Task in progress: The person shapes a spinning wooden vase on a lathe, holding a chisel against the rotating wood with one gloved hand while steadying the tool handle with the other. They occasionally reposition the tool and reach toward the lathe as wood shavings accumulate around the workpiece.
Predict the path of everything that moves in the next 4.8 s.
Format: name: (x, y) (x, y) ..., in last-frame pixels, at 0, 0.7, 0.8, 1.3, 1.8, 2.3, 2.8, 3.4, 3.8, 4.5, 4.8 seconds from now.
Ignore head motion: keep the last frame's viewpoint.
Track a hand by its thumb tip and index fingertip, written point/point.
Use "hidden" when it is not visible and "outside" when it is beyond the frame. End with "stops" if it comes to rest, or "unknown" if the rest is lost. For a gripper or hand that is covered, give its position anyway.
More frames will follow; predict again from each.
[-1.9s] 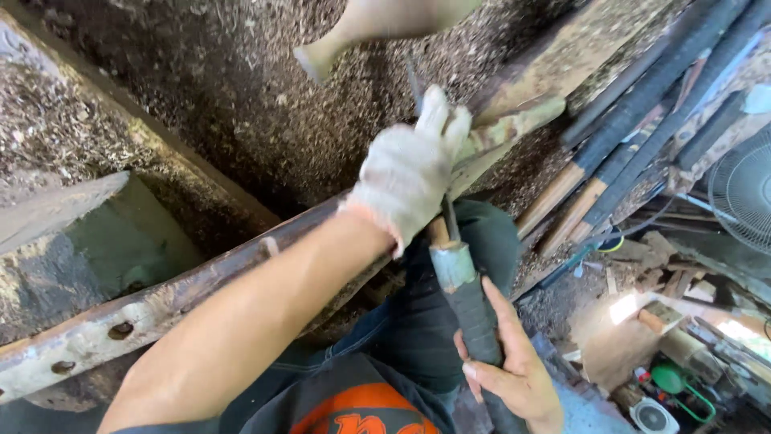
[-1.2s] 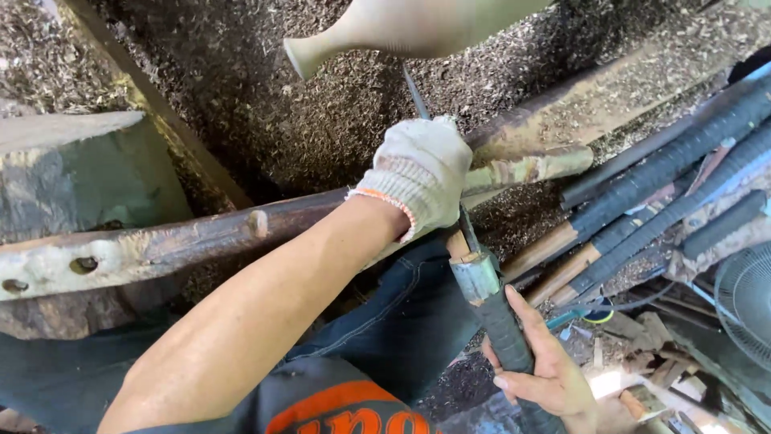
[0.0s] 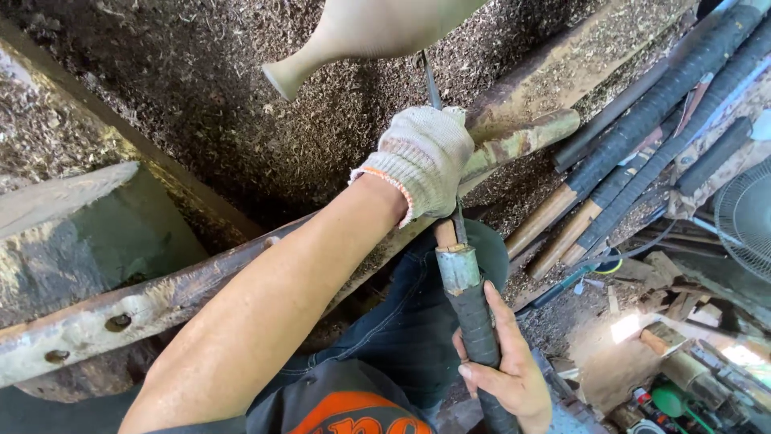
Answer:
long chisel with black-wrapped wooden handle and narrow blade: (472, 313) (536, 286) (539, 281) (538, 282) (510, 293) (458, 292) (680, 291) (697, 194) (704, 128) (714, 115) (714, 115)
chisel with thick black-wrapped handle and wide blade: (660, 102) (660, 102) (660, 102) (660, 102) (660, 102) (660, 102) (660, 102) (660, 102) (660, 102) outside (721, 186)
long notched tool-rest bar with holes: (271, 250) (271, 250) (271, 250) (271, 250) (271, 250) (271, 250) (271, 250) (271, 250) (335, 236) (316, 207) (352, 216)
left hand: (440, 195)/(440, 167) (462, 183)/(455, 159) (464, 183)/(456, 158) (470, 186)/(459, 160) (466, 193)/(460, 167) (460, 197)/(454, 158) (467, 7)/outside (451, 44)/outside (295, 252)/(202, 168) (294, 222)/(272, 221) (357, 247)/(316, 211)
right hand: (469, 372)/(491, 284) (551, 346)/(547, 254) (557, 342)/(549, 250) (557, 342)/(549, 250) (522, 355)/(532, 266) (467, 358)/(491, 276) outside/(752, 328) (729, 319)/(723, 285) (589, 281)/(616, 274) (638, 217)/(676, 191) unknown

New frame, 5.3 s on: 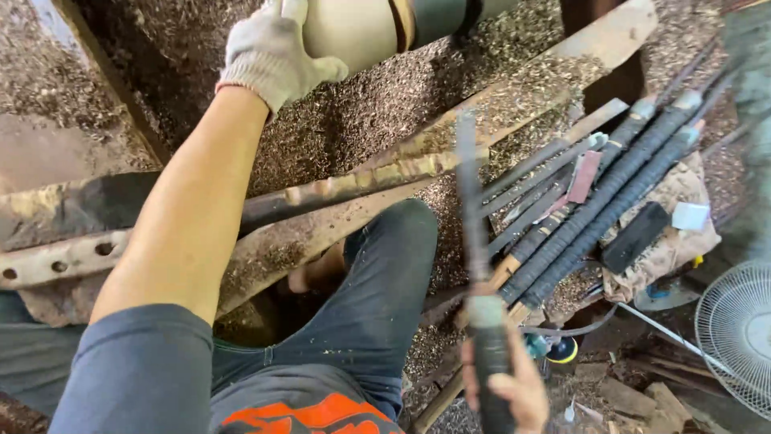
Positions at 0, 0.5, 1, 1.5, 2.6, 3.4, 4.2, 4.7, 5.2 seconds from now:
chisel with thick black-wrapped handle and wide blade: (489, 344) (430, 295) (423, 264) (421, 264) (411, 270) (469, 298) (488, 247) (500, 232) (479, 250)
left hand: (346, 70)/outside (363, 198)/(363, 126) (373, 180)/(373, 162) (374, 179)/(372, 164) (378, 185)/(379, 165) (335, 78)/outside (380, 150)/(391, 111) (391, 143)/(389, 124) (389, 145)/(390, 128)
right hand: (503, 378)/(497, 317) (450, 366)/(451, 286) (444, 331)/(448, 249) (446, 331)/(452, 248) (431, 342)/(449, 259) (485, 361)/(489, 294) (516, 311)/(494, 222) (539, 298)/(507, 213) (511, 317)/(495, 235)

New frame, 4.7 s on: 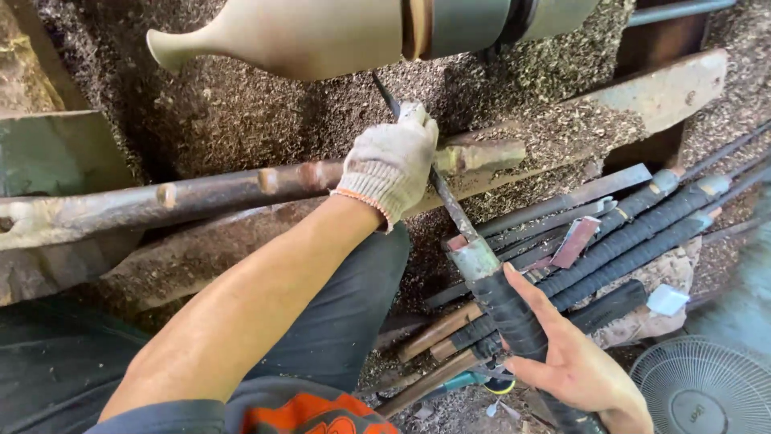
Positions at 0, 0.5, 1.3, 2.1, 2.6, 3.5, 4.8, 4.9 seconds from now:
chisel with thick black-wrapped handle and wide blade: (496, 293) (468, 302) (490, 296) (461, 294) (498, 289) (464, 297) (492, 289) (485, 291)
left hand: (419, 152)/(425, 131) (416, 153)/(424, 136) (421, 154)/(424, 134) (425, 136)/(425, 121) (424, 147)/(423, 127) (439, 110)/(434, 114) (421, 149)/(421, 131) (424, 137)/(423, 123)
right hand: (506, 369)/(505, 271) (471, 376)/(484, 286) (500, 366)/(503, 276) (461, 366)/(475, 286) (510, 362)/(509, 281) (458, 366)/(473, 292) (503, 361)/(500, 287) (493, 362)/(495, 289)

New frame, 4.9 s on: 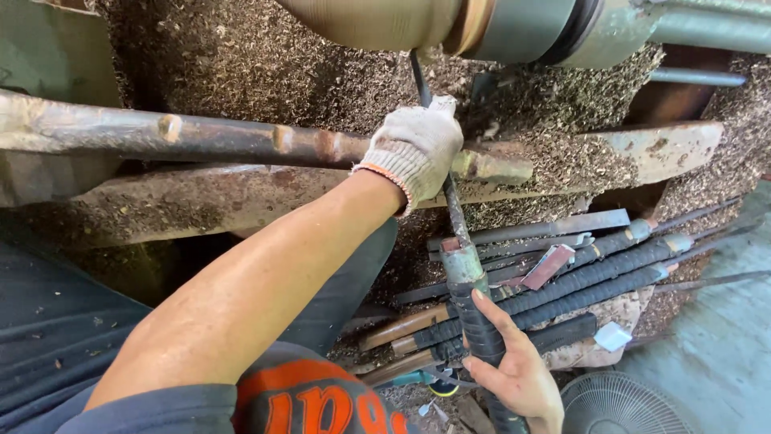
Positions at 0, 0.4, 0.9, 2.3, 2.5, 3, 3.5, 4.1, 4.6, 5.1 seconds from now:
chisel with thick black-wrapped handle and wide blade: (471, 299) (453, 300) (479, 292) (450, 303) (448, 303) (453, 294) (441, 295) (431, 299) (491, 306) (501, 296)
left hand: (435, 138)/(434, 124) (439, 127)/(434, 112) (431, 130)/(421, 123) (437, 134)/(430, 115) (410, 162)/(411, 143) (407, 164)/(409, 110) (405, 170)/(411, 108) (411, 144)/(419, 112) (420, 142)/(434, 117) (429, 145)/(434, 121)
right hand: (467, 368)/(477, 298) (444, 365)/(458, 296) (477, 358)/(479, 288) (439, 366)/(453, 299) (436, 364)/(450, 299) (446, 360)/(450, 290) (431, 361)/(441, 293) (418, 363)/(433, 297) (495, 388)/(508, 292) (512, 375)/(509, 294)

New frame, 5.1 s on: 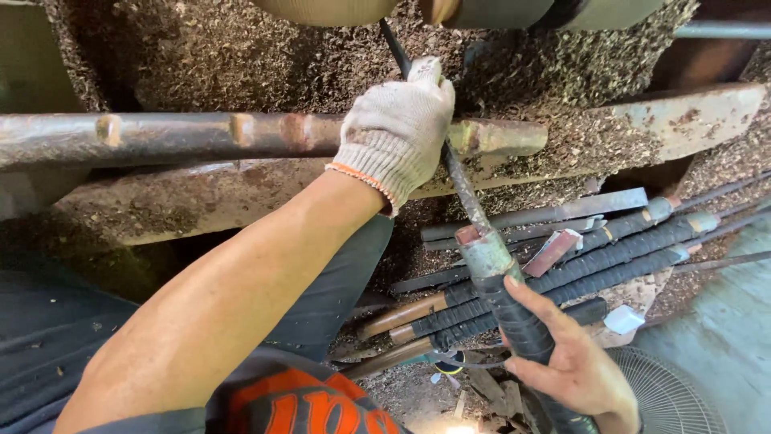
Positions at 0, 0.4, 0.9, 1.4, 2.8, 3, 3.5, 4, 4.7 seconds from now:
chisel with thick black-wrapped handle and wide blade: (502, 292) (497, 294) (484, 292) (476, 292) (475, 290) (470, 287) (474, 288) (476, 286) (464, 285)
left hand: (429, 127)/(435, 101) (435, 127)/(436, 103) (435, 115)/(437, 100) (440, 100)/(437, 84) (441, 90)/(433, 76) (442, 88)/(437, 76) (437, 104)/(432, 84) (431, 111)/(434, 93) (438, 90)/(432, 72)
right hand: (512, 371)/(511, 287) (499, 368)/(501, 292) (483, 365)/(492, 292) (469, 364)/(480, 292) (472, 366)/(482, 288) (464, 363)/(478, 286) (472, 357)/(481, 285) (474, 355)/(483, 282) (461, 358)/(474, 283)

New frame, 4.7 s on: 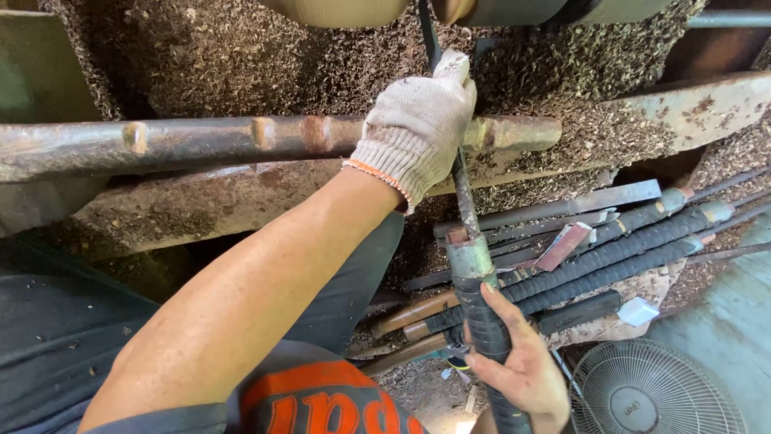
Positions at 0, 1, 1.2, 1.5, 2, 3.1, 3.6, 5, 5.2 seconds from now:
chisel with thick black-wrapped handle and wide blade: (477, 293) (494, 297) (493, 295) (492, 295) (487, 290) (489, 284) (485, 285) (470, 344) (465, 344)
left hand: (457, 96)/(452, 78) (457, 100)/(449, 80) (460, 95)/(451, 78) (454, 105)/(450, 79) (457, 89)/(451, 72) (465, 78)/(454, 70) (469, 82)/(457, 70) unknown
right hand: (471, 366)/(486, 290) (490, 366)/(498, 293) (489, 367)/(498, 293) (486, 366)/(496, 291) (479, 362)/(489, 290) (483, 353)/(496, 283) (479, 355)/(492, 283) (454, 409)/(480, 343) (449, 407)/(474, 341)

